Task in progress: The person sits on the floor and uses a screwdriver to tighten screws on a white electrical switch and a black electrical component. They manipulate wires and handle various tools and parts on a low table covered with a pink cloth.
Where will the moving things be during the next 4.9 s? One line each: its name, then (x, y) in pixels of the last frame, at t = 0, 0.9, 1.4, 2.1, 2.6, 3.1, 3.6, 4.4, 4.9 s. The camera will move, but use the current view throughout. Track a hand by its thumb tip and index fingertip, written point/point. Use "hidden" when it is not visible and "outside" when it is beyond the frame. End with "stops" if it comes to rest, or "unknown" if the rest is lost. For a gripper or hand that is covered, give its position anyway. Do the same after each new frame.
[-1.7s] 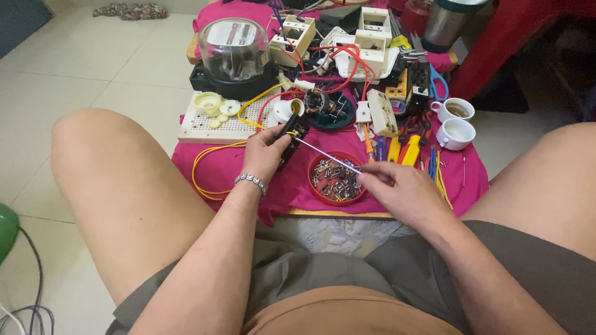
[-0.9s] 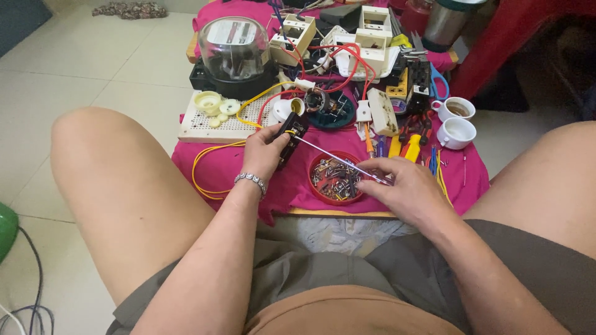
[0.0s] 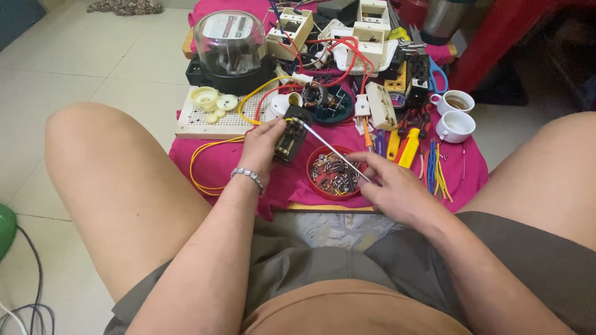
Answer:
black electrical switch block: (292, 134) (299, 135) (299, 134) (298, 133) (299, 134) (300, 139) stops
long red-handled screwdriver: (359, 172) (356, 171) (355, 165) (349, 143) (347, 158) (353, 165) stops
left hand: (283, 122)/(282, 117) (292, 123)/(291, 116) (295, 124)/(292, 118) (293, 125)/(288, 118) (288, 123)/(291, 115) (295, 128)/(299, 118) stops
right hand: (365, 185)/(349, 160) (362, 176)/(345, 158) (361, 169)/(346, 150) (338, 127)/(324, 124) (331, 140)/(314, 123) (337, 147)/(312, 123) (335, 145)/(316, 127) (334, 146)/(313, 132) (333, 145)/(312, 130)

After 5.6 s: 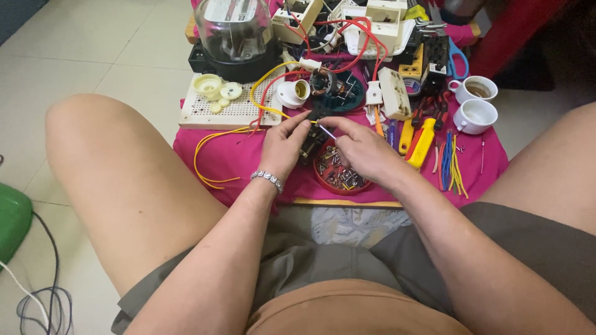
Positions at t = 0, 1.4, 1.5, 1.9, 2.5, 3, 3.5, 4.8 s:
black electrical switch block: (314, 135) (310, 113) (310, 113) (308, 110) (301, 120) (304, 121) (323, 117) (319, 125)
long red-handled screwdriver: (363, 163) (363, 183) (365, 183) (359, 177) (355, 164) (352, 166) (367, 162) (365, 167)
left hand: (308, 126)/(310, 114) (310, 132)/(306, 121) (308, 133)/(306, 122) (309, 129)/(301, 118) (305, 121)/(295, 114) (305, 121)/(297, 115) (318, 134)/(316, 121) (316, 138)/(315, 126)
right hand: (342, 140)/(323, 125) (330, 138)/(326, 118) (330, 139)/(326, 121) (331, 136)/(322, 117) (332, 140)/(312, 120) (332, 133)/(317, 111) (330, 129)/(339, 127) (331, 136)/(332, 142)

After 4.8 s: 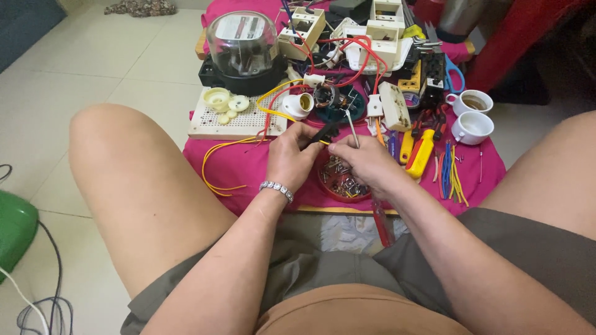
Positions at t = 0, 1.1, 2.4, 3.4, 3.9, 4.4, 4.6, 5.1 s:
black electrical switch block: (322, 135) (322, 136) (319, 134) (341, 127) (329, 127) (347, 119) stops
yellow wire with white plug: (258, 104) (259, 104) (260, 107) (263, 113) (253, 115) (245, 110) (246, 106) (247, 115)
left hand: (319, 148)/(318, 136) (320, 149)/(319, 138) (317, 146)/(318, 135) (315, 126)/(316, 123) (298, 128)/(297, 120) (259, 126)/(238, 115) (261, 126)/(251, 113) (293, 117)/(293, 110)
right hand: (334, 146)/(335, 151) (338, 148)/(336, 151) (337, 143)/(338, 151) (313, 159)/(328, 154) (325, 143)/(331, 155) (338, 128)/(343, 144) (340, 127)/(345, 144) (333, 131)/(342, 146)

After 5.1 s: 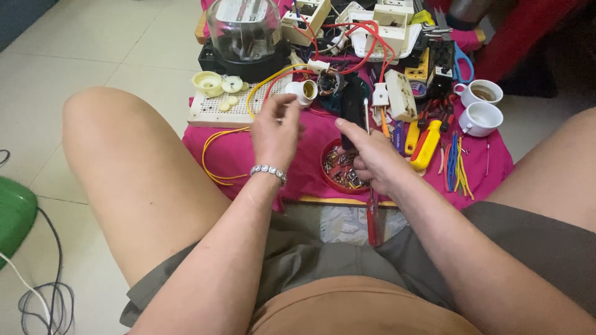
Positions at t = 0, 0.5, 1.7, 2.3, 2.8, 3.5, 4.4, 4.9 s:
black electrical switch block: (352, 112) (335, 115) (285, 91) (284, 88) (288, 91) (289, 93) stops
long red-handled screwdriver: (371, 171) (367, 176) (367, 145) (384, 158) (381, 150) (375, 157) stops
left hand: (297, 106)/(297, 98) (342, 124)/(327, 112) (285, 93)/(281, 88) (291, 98)/(280, 87) (295, 96)/(280, 84) (296, 113)/(288, 88) stops
right hand: (337, 121)/(347, 137) (328, 155)/(345, 150) (372, 166)/(362, 143) (381, 178)/(382, 159) (386, 163)/(378, 146) (377, 173)/(375, 154) stops

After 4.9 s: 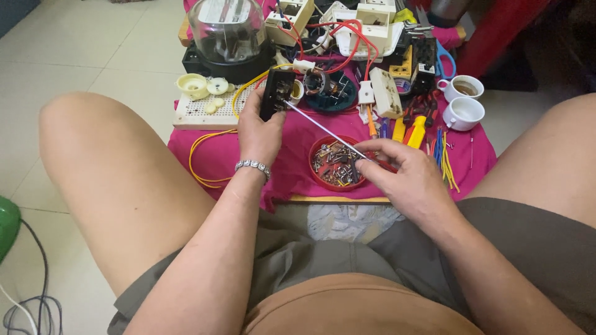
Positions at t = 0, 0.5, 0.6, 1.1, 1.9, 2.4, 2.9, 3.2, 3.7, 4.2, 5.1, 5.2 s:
long red-handled screwdriver: (360, 154) (356, 156) (359, 160) (357, 163) (356, 164) (354, 167) (352, 166) (352, 166) (358, 158) stops
right hand: (363, 169)/(357, 150) (367, 162)/(353, 155) (360, 174)/(361, 151) (354, 177)/(367, 162) (363, 161)/(356, 181) (364, 161)/(356, 183) (361, 165)/(353, 178) (358, 165)/(345, 159) (363, 161)/(352, 153) stops

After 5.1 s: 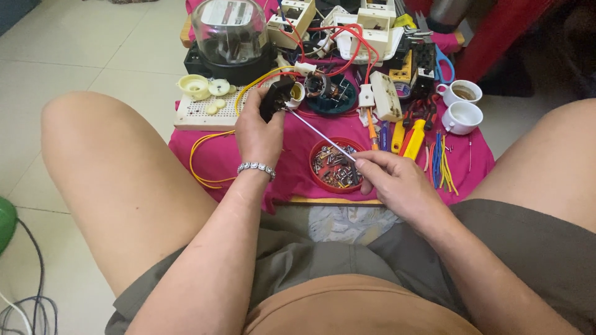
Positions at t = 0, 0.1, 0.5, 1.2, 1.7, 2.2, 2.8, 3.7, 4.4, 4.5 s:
left hand: (282, 113)/(273, 91) (282, 113)/(274, 91) (281, 116)/(276, 94) (282, 116)/(272, 95) (282, 116)/(273, 94) (282, 115)/(272, 94) (283, 116)/(272, 94) (286, 118)/(276, 95) (286, 105)/(270, 89) (287, 98)/(271, 92)
right hand: (362, 164)/(351, 158) (362, 165)/(351, 158) (361, 167)/(350, 160) (357, 178)/(361, 163) (356, 176)/(370, 166) (354, 172)/(364, 168) (360, 164)/(360, 171) (362, 165)/(351, 164) (358, 184)/(352, 169) (355, 161)/(352, 155)

